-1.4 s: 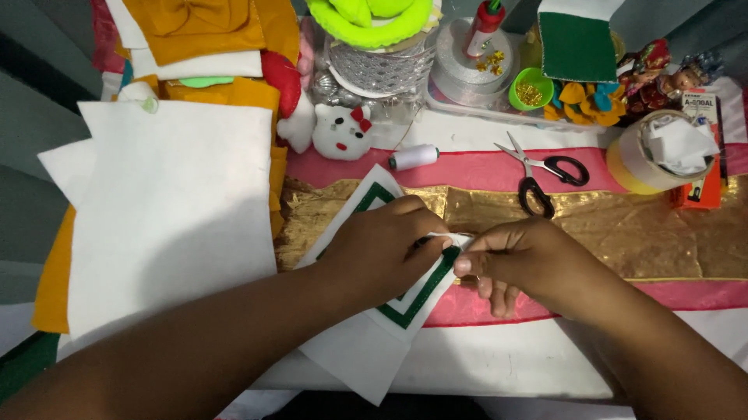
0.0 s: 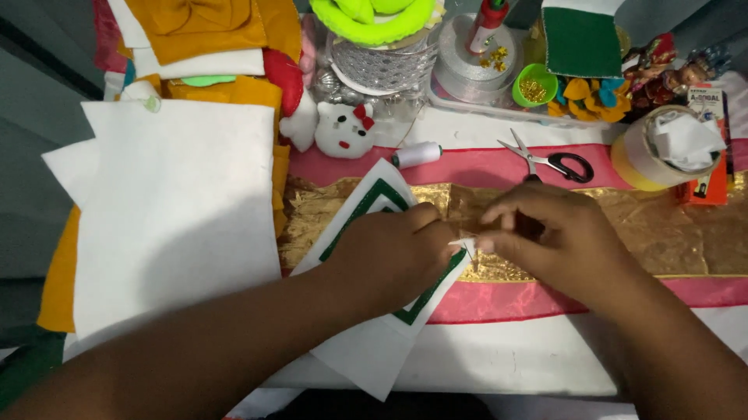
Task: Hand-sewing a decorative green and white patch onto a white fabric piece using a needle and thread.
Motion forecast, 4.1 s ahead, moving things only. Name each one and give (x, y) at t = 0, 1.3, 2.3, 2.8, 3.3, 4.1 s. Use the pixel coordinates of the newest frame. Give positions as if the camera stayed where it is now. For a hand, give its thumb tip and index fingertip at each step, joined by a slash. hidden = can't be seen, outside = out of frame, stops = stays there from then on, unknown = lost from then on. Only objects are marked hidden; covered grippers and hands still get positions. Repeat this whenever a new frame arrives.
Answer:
sewing needle with white thread: (470, 247) (519, 177) (606, 122) (607, 132) stops
left hand: (451, 247)/(428, 259) (459, 263)/(458, 257) (459, 273)/(458, 263) (464, 278)/(445, 271) (453, 271)/(461, 240) (454, 282)/(485, 273)
right hand: (481, 243)/(487, 222) (523, 174)/(524, 177) (622, 121)/(622, 122) (623, 128)/(621, 128) (622, 130)/(618, 128) (611, 130)/(609, 129)

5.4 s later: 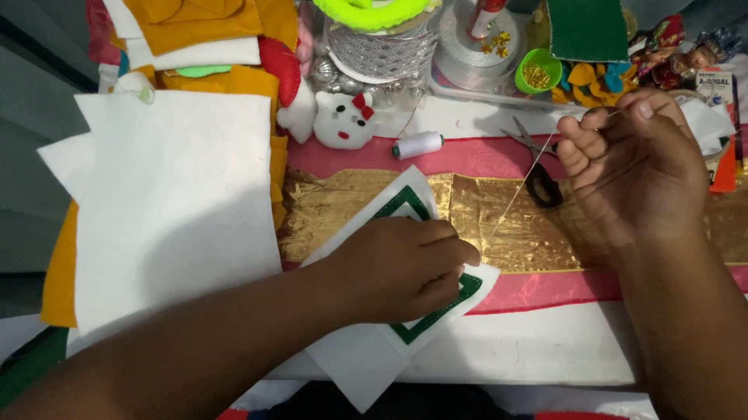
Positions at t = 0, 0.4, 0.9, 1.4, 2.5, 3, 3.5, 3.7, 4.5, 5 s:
white fabric piece with green and white patch: (388, 289) (391, 292) (391, 295) (378, 280) (380, 259) (382, 264) (388, 266) (388, 266) (382, 257) (383, 256)
sewing needle with white thread: (616, 112) (617, 111) (632, 105) (624, 140) (471, 221) (471, 230) (473, 225) stops
left hand: (454, 269)/(476, 258) (459, 275)/(475, 267) (460, 280)/(472, 277) (445, 241)/(454, 215) (444, 216)/(453, 206) (468, 215)/(448, 242) (481, 218)/(472, 249) (465, 250)/(474, 222) (449, 224)/(451, 217) (450, 222)/(453, 215)
right hand: (630, 108)/(628, 108) (628, 110)/(627, 108) (645, 102)/(639, 103) (648, 130)/(630, 131) (475, 234)/(475, 246) (478, 227)/(480, 206) (481, 220)/(479, 225) (482, 216)/(482, 222) (496, 254)/(481, 257) (501, 263)/(489, 256)

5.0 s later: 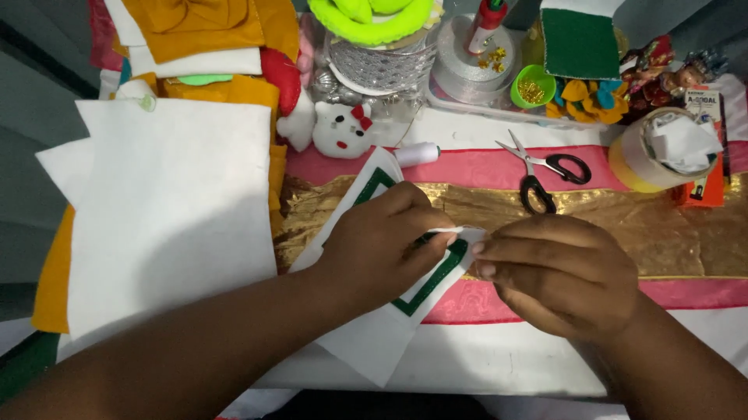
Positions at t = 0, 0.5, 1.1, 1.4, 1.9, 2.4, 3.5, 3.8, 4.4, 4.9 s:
sewing needle with white thread: (467, 238) (466, 238) (467, 239) (466, 240) (465, 244) (471, 236) (562, 139) (561, 139) (521, 201) (487, 242)
left hand: (445, 235)/(448, 227) (443, 234)/(447, 229) (446, 238)/(448, 234) (445, 237)/(446, 234) (445, 241)/(442, 239) (460, 259)/(462, 244) (461, 270)/(467, 259) (461, 272)/(468, 261) (453, 251)/(459, 246) (448, 244)/(454, 236)
right hand: (494, 278)/(482, 270) (492, 271)/(478, 268) (485, 271)/(478, 270) (486, 270)/(478, 272) (469, 268)/(480, 271) (478, 219)/(463, 223) (575, 132)/(570, 127) (575, 135)/(571, 128) (524, 206)/(522, 155) (502, 257)/(500, 253)

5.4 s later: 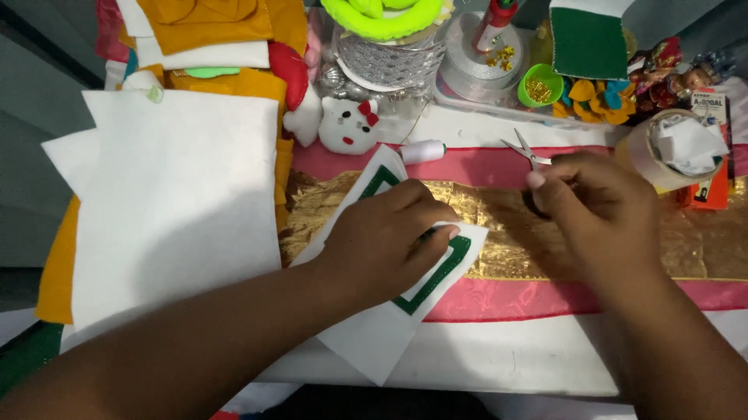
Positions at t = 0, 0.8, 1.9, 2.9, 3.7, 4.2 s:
white fabric piece with green and white patch: (381, 266) (382, 290) (381, 282) (384, 280) (388, 282) (396, 287)
sewing needle with white thread: (532, 167) (535, 182) (474, 236) (470, 235) (488, 232) (488, 230)
left hand: (449, 229)/(454, 223) (435, 236)/(443, 224) (441, 224)/(440, 222) (444, 224)/(446, 217) (457, 241)/(445, 240) (462, 260)/(478, 233)
right hand: (536, 175)/(533, 189) (547, 161)/(544, 169) (484, 249)/(505, 280) (478, 251)/(516, 275) (502, 210)/(496, 244) (497, 212)/(492, 217)

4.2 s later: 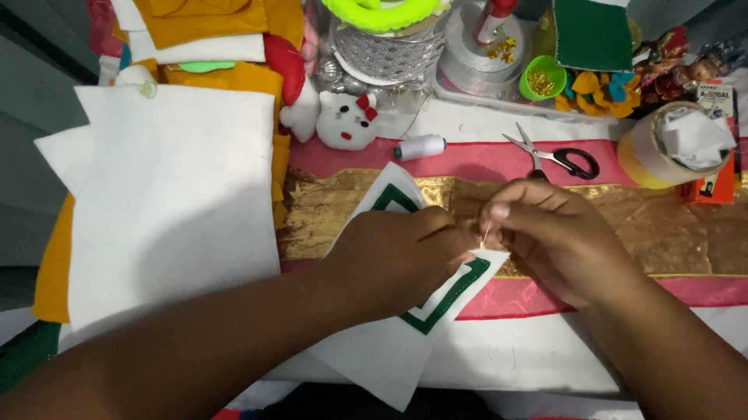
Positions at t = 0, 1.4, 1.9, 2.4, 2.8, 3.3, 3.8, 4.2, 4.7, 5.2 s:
sewing needle with white thread: (487, 229) hidden (472, 242) (472, 241) (470, 240) (472, 239) (474, 238) (475, 240) (475, 231) (570, 157)
left hand: (461, 259)/(477, 232) (453, 245)/(461, 236) (453, 237)/(459, 228) (453, 238)/(458, 229) (453, 243)/(458, 231) (446, 247)/(448, 247) (459, 239)/(465, 225) (461, 252)/(468, 244) (460, 259)/(457, 254) (463, 271)/(453, 271)
right hand: (496, 210)/(491, 215) (543, 228)/(554, 231) (474, 252)/(476, 263) (474, 249)/(476, 257) (475, 251)/(477, 260) (471, 242)/(481, 262) (481, 316)/(503, 254) (480, 274)/(486, 230) (480, 240)/(474, 245) (591, 133)/(595, 137)

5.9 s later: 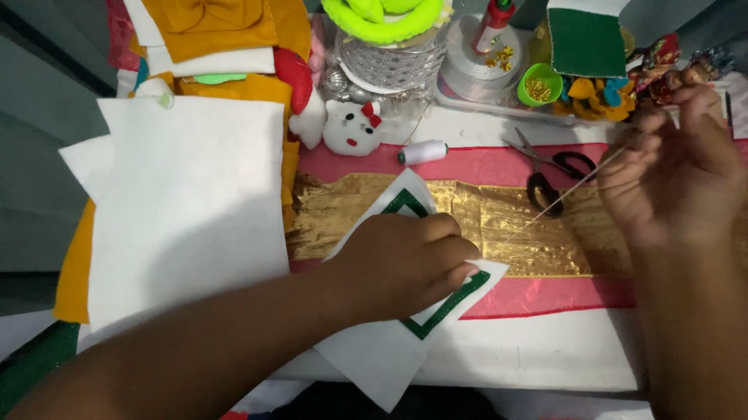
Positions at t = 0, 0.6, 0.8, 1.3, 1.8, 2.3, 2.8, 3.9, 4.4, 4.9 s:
sewing needle with white thread: (664, 110) (480, 245) (474, 243) (472, 244) (473, 244) (472, 244) (468, 243) (478, 243) (498, 224) (553, 148)
left hand: (468, 271)/(473, 258) (455, 241)/(454, 232) (454, 241)/(455, 236) (455, 241)/(454, 238) (456, 242)/(458, 236) (456, 243)/(453, 242) (455, 246)/(440, 258) (472, 255)/(474, 249) (478, 271)/(479, 263) (471, 270)/(481, 260)
right hand: (686, 88)/(683, 104) (490, 257)/(493, 265) (484, 253)/(483, 261) (481, 253)/(482, 262) (480, 253)/(483, 262) (480, 253)/(482, 264) (471, 244)/(488, 262) (479, 231)/(475, 245) (501, 197)/(504, 204) (569, 142)/(566, 147)

